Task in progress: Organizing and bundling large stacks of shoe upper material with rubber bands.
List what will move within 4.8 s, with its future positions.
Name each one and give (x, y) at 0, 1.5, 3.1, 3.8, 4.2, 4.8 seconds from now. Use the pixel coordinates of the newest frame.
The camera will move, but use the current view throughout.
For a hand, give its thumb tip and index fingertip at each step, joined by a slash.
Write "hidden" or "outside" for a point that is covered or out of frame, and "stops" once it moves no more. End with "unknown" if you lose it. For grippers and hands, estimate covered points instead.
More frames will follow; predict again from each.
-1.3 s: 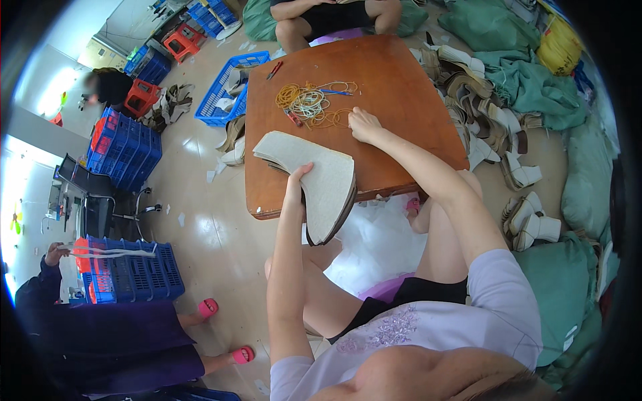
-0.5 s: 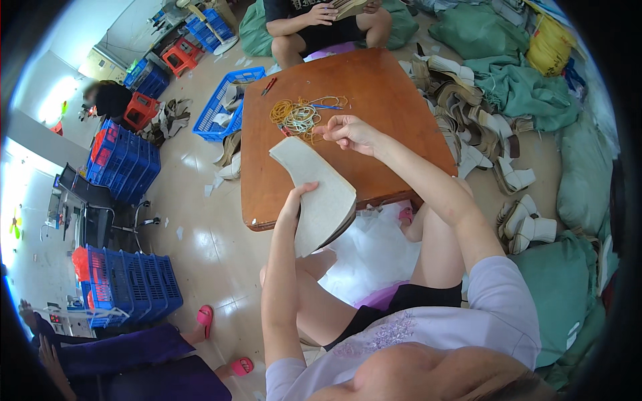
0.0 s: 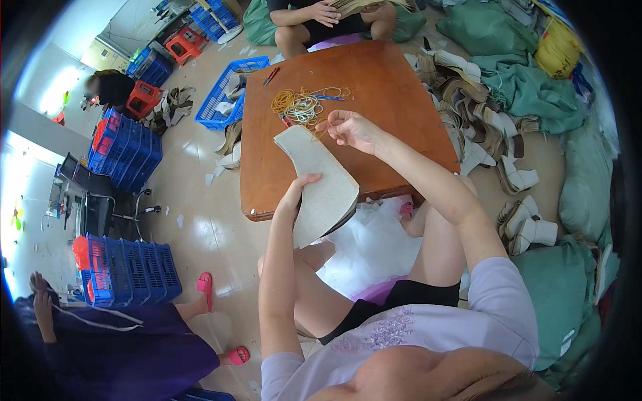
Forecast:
stack of cream boot-shaped shoe uppers: (321, 180) (324, 191) (337, 189) (322, 176) (323, 165) (316, 167)
yellow rubber band: (320, 130) (294, 154) (356, 166) (321, 162) (314, 149) (306, 149)
left hand: (319, 175)/(321, 180) (319, 173)/(321, 175) (327, 213)/(329, 192) (315, 167)/(314, 164) (316, 172)/(312, 173) (247, 352)/(222, 293)
right hand: (331, 130)/(332, 122) (319, 166)/(301, 165) (369, 169)/(366, 176) (331, 155)/(321, 161) (329, 142)/(324, 153) (332, 139)/(335, 131)

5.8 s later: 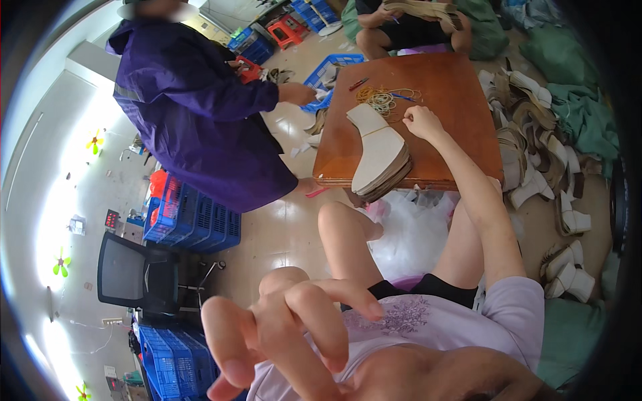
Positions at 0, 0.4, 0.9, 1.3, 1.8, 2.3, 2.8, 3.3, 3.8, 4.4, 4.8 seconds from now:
right hand: (406, 121)/(408, 120) (402, 120)/(405, 119) (419, 108)/(421, 108) (413, 106)/(415, 106) (416, 107)/(418, 107) (418, 104)/(419, 103) (433, 110)/(434, 110) (426, 113)/(427, 113) (421, 117)/(422, 116) (428, 131)/(429, 127) (421, 159)/(419, 155)

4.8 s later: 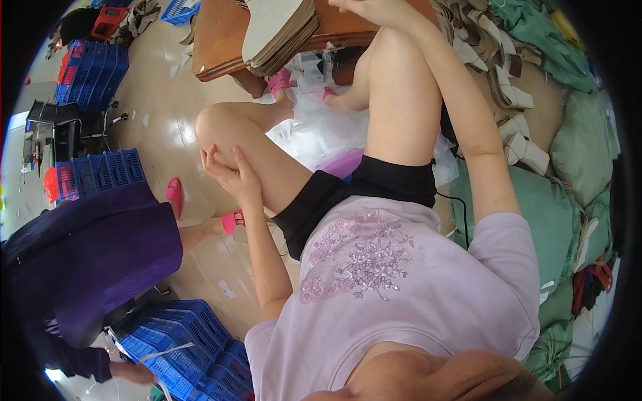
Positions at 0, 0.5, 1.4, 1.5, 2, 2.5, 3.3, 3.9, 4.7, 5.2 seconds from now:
banded bundle of shoe uppers marked 39: hidden hidden hidden hidden hidden outside outside outside (359, 7) (368, 16)
left hand: (236, 148)/(211, 148) (238, 146)/(214, 145) (244, 137)/(222, 134) (244, 144)/(221, 139) (244, 142)/(218, 138) (250, 136)/(228, 131) (252, 126)/(229, 120) (354, 17)/(340, 18) (366, 43)/(341, 36) (368, 47)/(332, 40)
right hand: outside (345, 29)/(343, 27) (372, 36)/(373, 28) (366, 34)/(367, 26) (370, 30)/(372, 24) outside outside outside (364, 10)/(369, 14) (381, 38)/(385, 19)

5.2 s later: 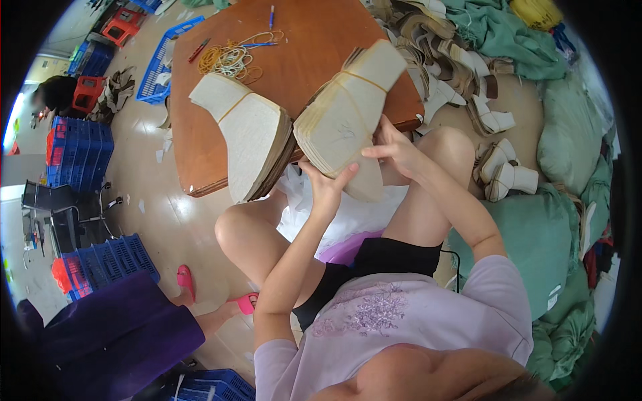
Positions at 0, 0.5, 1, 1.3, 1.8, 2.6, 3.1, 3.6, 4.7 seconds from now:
banded bundle of shoe uppers marked 39: (346, 118) (189, 256) (252, 329) (267, 351) (280, 354) (235, 310) (225, 311) (226, 296) (214, 273)
banded bundle of shoe uppers with pen mark: hidden hidden (292, 317) (292, 317) (292, 317) (295, 309) stops
left hand: (352, 163)/(313, 148) (218, 320)/(207, 277) (253, 348)/(251, 340) (272, 361)/(276, 360) (289, 362)/(291, 361) (262, 344)/(258, 323) (301, 310)/(311, 321) (304, 304)/(316, 298) (306, 306)/(315, 300)
right hand: (364, 151)/(362, 113) (367, 160)/(349, 144) (338, 166)/(326, 160) (339, 165)/(328, 160) (339, 168)/(329, 161) (243, 328)/(237, 303) (236, 317)/(228, 301) (224, 286)/(225, 293) (218, 260)/(211, 300)

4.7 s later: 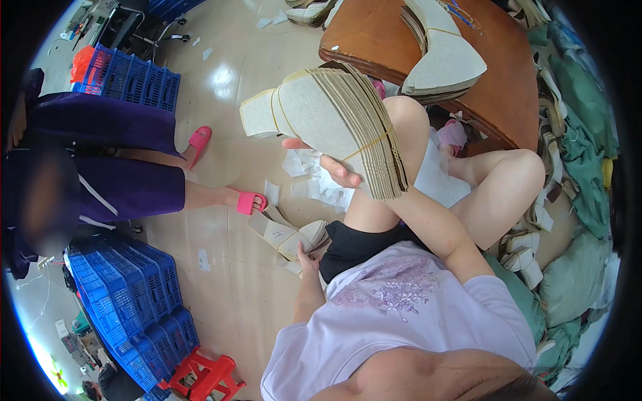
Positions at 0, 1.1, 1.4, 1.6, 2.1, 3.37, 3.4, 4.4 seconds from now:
banded bundle of shoe uppers marked 39: (331, 120) (308, 122) (327, 85) (328, 85) (337, 86) (353, 105) (353, 104) (312, 120)
banded bundle of shoe uppers with pen mark: (286, 237) (223, 185) (243, 115) (268, 81) (303, 76) (339, 94) (340, 92) (265, 128)
left hand: (299, 242)/(307, 242) (227, 227)/(223, 204) (254, 179)/(240, 156) (288, 148)/(256, 130) (335, 148)/(277, 127) (374, 194)/(323, 159) (374, 193)/(325, 159) (303, 205)/(254, 175)
right hand: (351, 111)/(290, 148) (343, 143)/(320, 136) (404, 139)/(368, 100) (407, 138)/(373, 98) (433, 121)/(386, 89) (438, 144)/(390, 93) (438, 145)/(390, 92) (366, 145)/(326, 119)

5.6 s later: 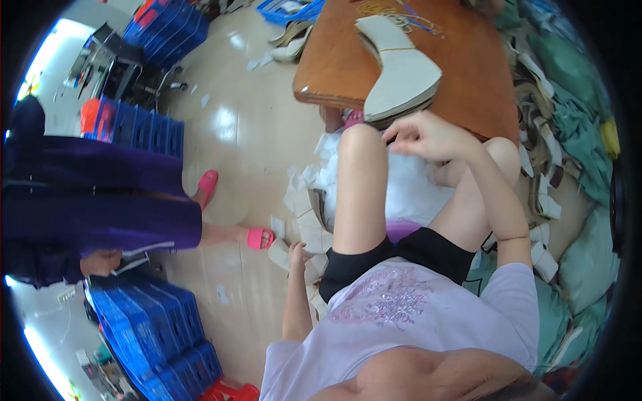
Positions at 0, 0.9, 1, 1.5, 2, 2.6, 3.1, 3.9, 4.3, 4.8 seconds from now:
stack of cream boot-shaped shoe uppers: (402, 72) (395, 81) (393, 80) (374, 54) (359, 56) (356, 58) (363, 63) (365, 63) (377, 72) (395, 62)
yellow rubber band: (397, 49) (392, 53) (393, 52) (378, 44) (363, 41) (411, 30) (408, 38) (428, 46) (421, 68) (422, 62)
left hand: (303, 243)/(300, 241) (397, 53)/(397, 66) (393, 51)/(395, 63) (361, 45)/(364, 44) (338, 45)/(343, 41) (339, 55)/(337, 46) (359, 69)/(348, 53) (367, 76)/(343, 52) (374, 94)/(364, 69) (391, 84)/(381, 59)
right hand: (398, 151)/(390, 142) (401, 61)/(405, 60) (399, 61)/(403, 56) (388, 63)/(394, 28) (397, 39)/(403, 40) (496, 12)/(476, 2) (430, 3)/outside (469, 11)/(447, 15) (450, 36)/(393, 29) (402, 58)/(404, 18)

